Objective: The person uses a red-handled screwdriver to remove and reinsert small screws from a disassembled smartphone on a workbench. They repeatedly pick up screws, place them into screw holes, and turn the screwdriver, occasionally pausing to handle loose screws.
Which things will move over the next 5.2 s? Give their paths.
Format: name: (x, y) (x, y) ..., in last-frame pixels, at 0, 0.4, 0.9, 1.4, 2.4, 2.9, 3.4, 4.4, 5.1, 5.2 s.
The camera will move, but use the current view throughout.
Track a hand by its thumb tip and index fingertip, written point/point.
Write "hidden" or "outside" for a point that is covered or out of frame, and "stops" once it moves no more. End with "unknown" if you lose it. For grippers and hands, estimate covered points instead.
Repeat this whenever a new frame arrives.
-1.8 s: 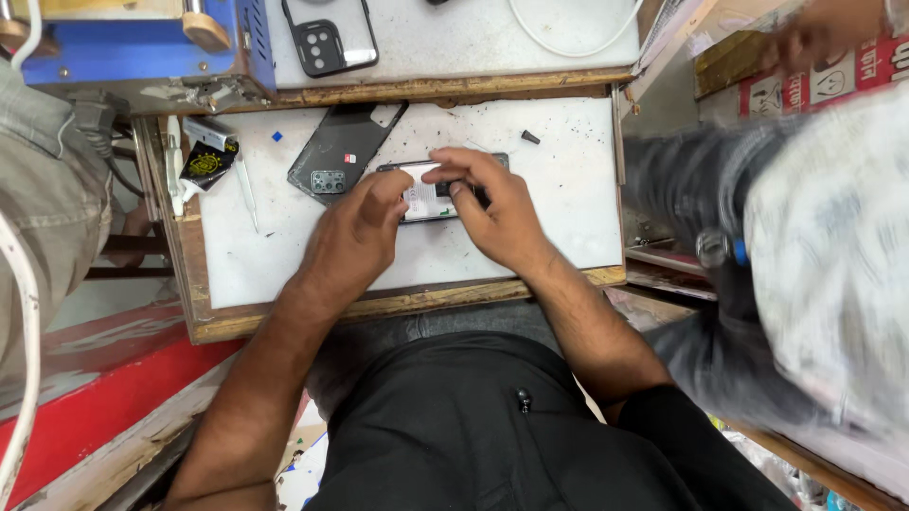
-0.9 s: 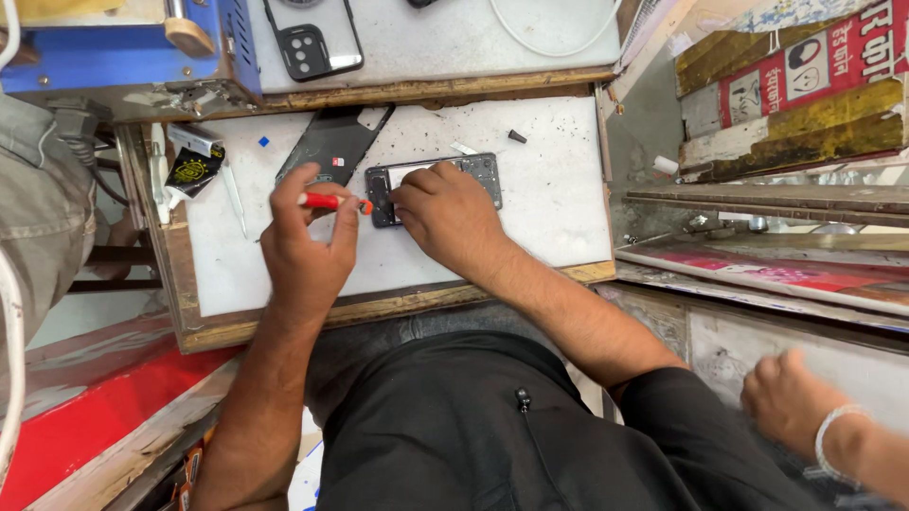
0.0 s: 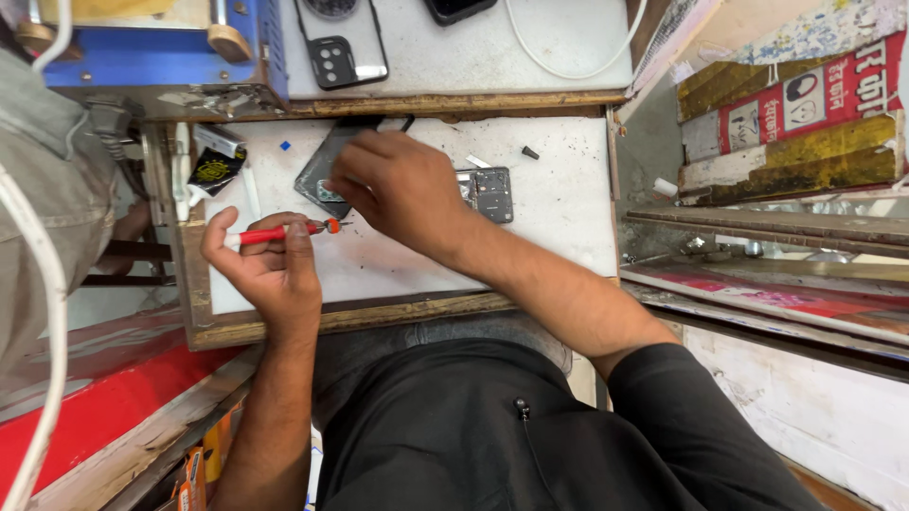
red-handled screwdriver: (281, 233) (279, 233) (277, 229) (228, 208) (180, 146) (182, 142) (217, 180) (332, 246) (324, 204) (342, 197)
left hand: (297, 225)/(242, 215) (295, 222)/(236, 212) (296, 217)/(233, 200) (248, 195)/(202, 163) (216, 99)/(206, 98) (215, 95)/(211, 103) (268, 148)/(256, 154) (355, 243)/(312, 204) (346, 201)/(291, 166) (367, 196)/(311, 154)
right hand: (336, 188)/(352, 177) (341, 216)/(343, 201) (256, 108)/(246, 90) (364, 144)/(350, 122) (401, 290)/(390, 280) (403, 291)/(391, 282) (403, 291)/(391, 284) (539, 180)/(538, 172) (521, 186)/(519, 177) (520, 186)/(518, 175)

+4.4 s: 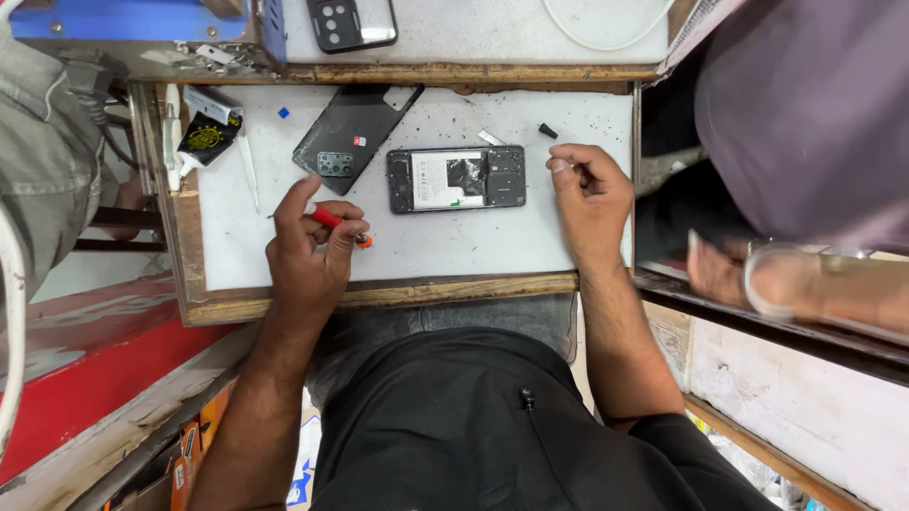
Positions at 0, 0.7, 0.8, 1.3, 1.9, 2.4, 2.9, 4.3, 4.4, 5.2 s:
red-handled screwdriver: (334, 223) (326, 178) (345, 171) (447, 148) (456, 150) (465, 164) (462, 163) (490, 171) (481, 169) (505, 194)
left hand: (358, 220)/(313, 177) (349, 175)/(291, 135) (371, 171)/(313, 123) (465, 154)/(432, 98) (471, 154)/(445, 101) (480, 172)/(458, 114) (483, 170)/(454, 113) (505, 183)/(496, 138) (502, 182)/(487, 134) (514, 208)/(522, 166)
right hand: (554, 161)/(553, 152) (534, 166)/(533, 157) (534, 166)/(532, 155) (538, 164)/(526, 149) (538, 167)/(523, 155) (537, 167)/(522, 157) (538, 169)/(524, 157) (496, 185)/(502, 175) (495, 192)/(503, 165) (585, 155)/(548, 143)

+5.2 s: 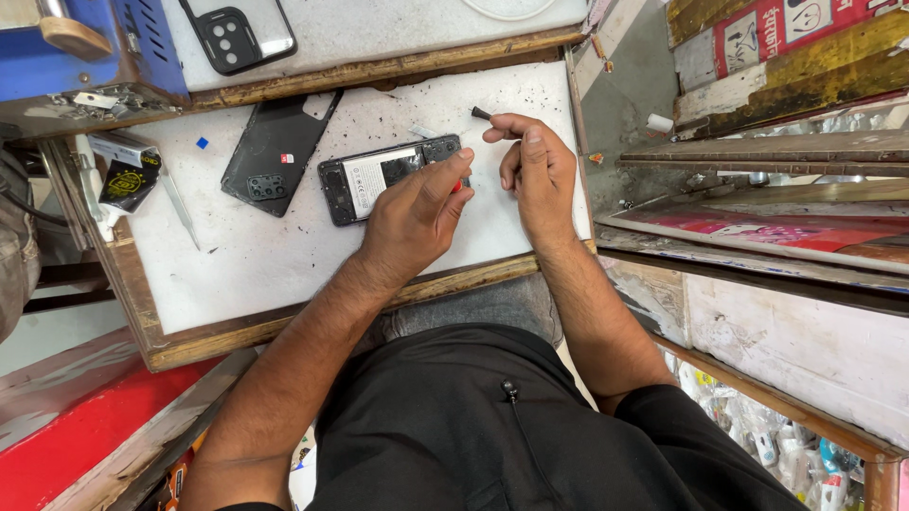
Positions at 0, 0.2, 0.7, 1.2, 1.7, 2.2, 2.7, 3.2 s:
red-handled screwdriver: (457, 185) (460, 185) (466, 185) (472, 185) (471, 178) (470, 172) (397, 151) (387, 137)
left hand: (472, 196)/(465, 153) (467, 197)/(502, 175) (488, 189)/(531, 169) (498, 194)/(534, 177) (497, 193)/(535, 182) (475, 186)/(481, 136) (419, 155)/(365, 100) (414, 145)/(354, 83)
right hand: (534, 129)/(497, 122) (532, 129)/(496, 123) (541, 124)/(502, 124) (540, 120)/(501, 122) (539, 119)/(502, 124) (534, 121)/(497, 124) (515, 136)/(500, 125) (501, 160)/(476, 133)

